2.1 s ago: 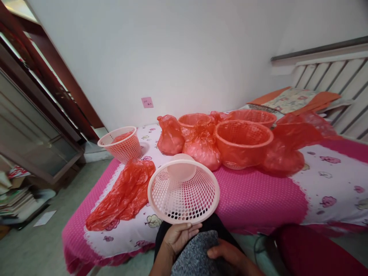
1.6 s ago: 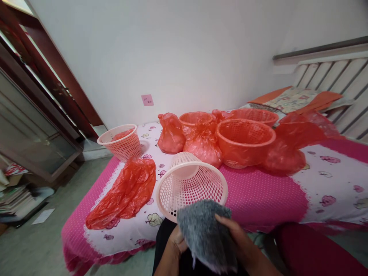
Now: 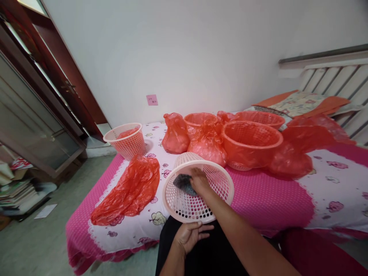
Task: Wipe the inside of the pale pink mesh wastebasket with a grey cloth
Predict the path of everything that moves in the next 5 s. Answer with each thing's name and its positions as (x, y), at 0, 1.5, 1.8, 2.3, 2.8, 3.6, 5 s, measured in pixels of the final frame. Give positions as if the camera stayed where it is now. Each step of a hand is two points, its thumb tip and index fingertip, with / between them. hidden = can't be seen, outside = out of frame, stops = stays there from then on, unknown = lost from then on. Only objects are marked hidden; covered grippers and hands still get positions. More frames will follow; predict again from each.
grey cloth: (184, 183) (180, 180) (181, 182) (181, 195) (183, 212) (189, 204) (185, 214)
left hand: (202, 223)/(206, 221) (201, 224)/(206, 219) (201, 225)/(207, 219) (200, 225)/(204, 219) (202, 227)/(201, 214) (198, 222)/(199, 215) (194, 218)/(196, 213)
right hand: (192, 180)/(187, 173) (188, 183)/(183, 178) (188, 187)/(184, 185) (192, 205)/(185, 201) (197, 222)/(187, 217) (195, 206)/(190, 197) (198, 227)/(189, 212)

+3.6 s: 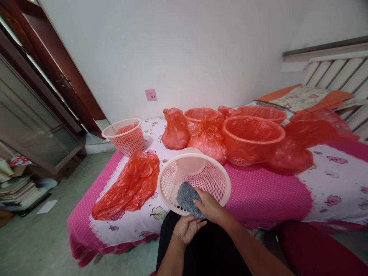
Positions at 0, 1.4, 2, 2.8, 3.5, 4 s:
grey cloth: (189, 199) (185, 208) (189, 175) (188, 177) (187, 199) (202, 211)
right hand: (195, 200)/(190, 192) (198, 221)/(190, 206) (194, 182)/(189, 172) (190, 187)/(186, 175) (192, 214)/(183, 198) (210, 218)/(197, 202)

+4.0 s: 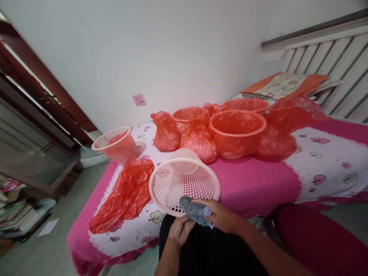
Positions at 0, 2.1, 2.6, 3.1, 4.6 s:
pale pink mesh wastebasket: (185, 182) (187, 196) (187, 196) (187, 196) (182, 189)
grey cloth: (195, 211) (214, 233) (216, 233) (216, 230) (194, 200)
right hand: (202, 216)/(189, 203) (222, 233)/(217, 223) (222, 233)/(218, 225) (223, 231)/(217, 222) (199, 202)/(195, 192)

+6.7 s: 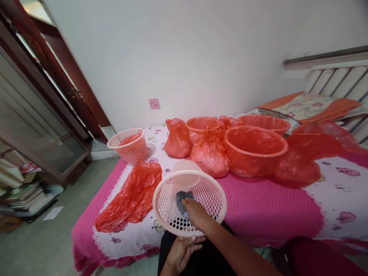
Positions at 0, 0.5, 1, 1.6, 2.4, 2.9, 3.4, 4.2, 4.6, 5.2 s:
pale pink mesh wastebasket: (189, 199) (190, 200) (190, 199) (187, 195) (193, 199) (190, 200) (196, 200) stops
grey cloth: (183, 202) (184, 212) (183, 222) (181, 226) (189, 212) (185, 217) (191, 182) (189, 188) (189, 193) (190, 205)
left hand: (195, 237)/(198, 229) (197, 239)/(194, 222) (191, 234)/(191, 225) (185, 234)/(187, 228) (190, 229)/(193, 226) (195, 238)/(194, 230) (194, 234)/(196, 227) (194, 234)/(196, 222) (195, 234)/(195, 220) (195, 235)/(197, 226)
right hand: (188, 208)/(182, 201) (188, 228)/(181, 213) (186, 239)/(180, 231) (193, 226)/(179, 214) (196, 226)/(186, 212) (194, 231)/(184, 221) (194, 186)/(187, 179) (191, 195)/(186, 189) (193, 203)/(187, 194) (195, 215)/(187, 203)

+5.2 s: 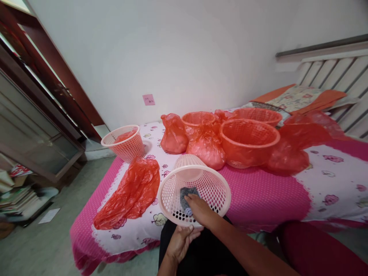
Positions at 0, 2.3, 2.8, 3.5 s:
grey cloth: (187, 198) (191, 228) (188, 177) (191, 182)
right hand: (192, 207)/(185, 197) (194, 225)/(189, 216) (193, 178)/(186, 169) (194, 190)/(189, 182)

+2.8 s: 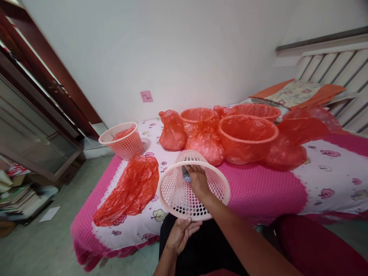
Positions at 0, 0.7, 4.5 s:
grey cloth: (186, 173) (190, 179) (185, 218)
right hand: (192, 174)/(185, 166) (193, 187)/(188, 179) (189, 220)/(185, 210)

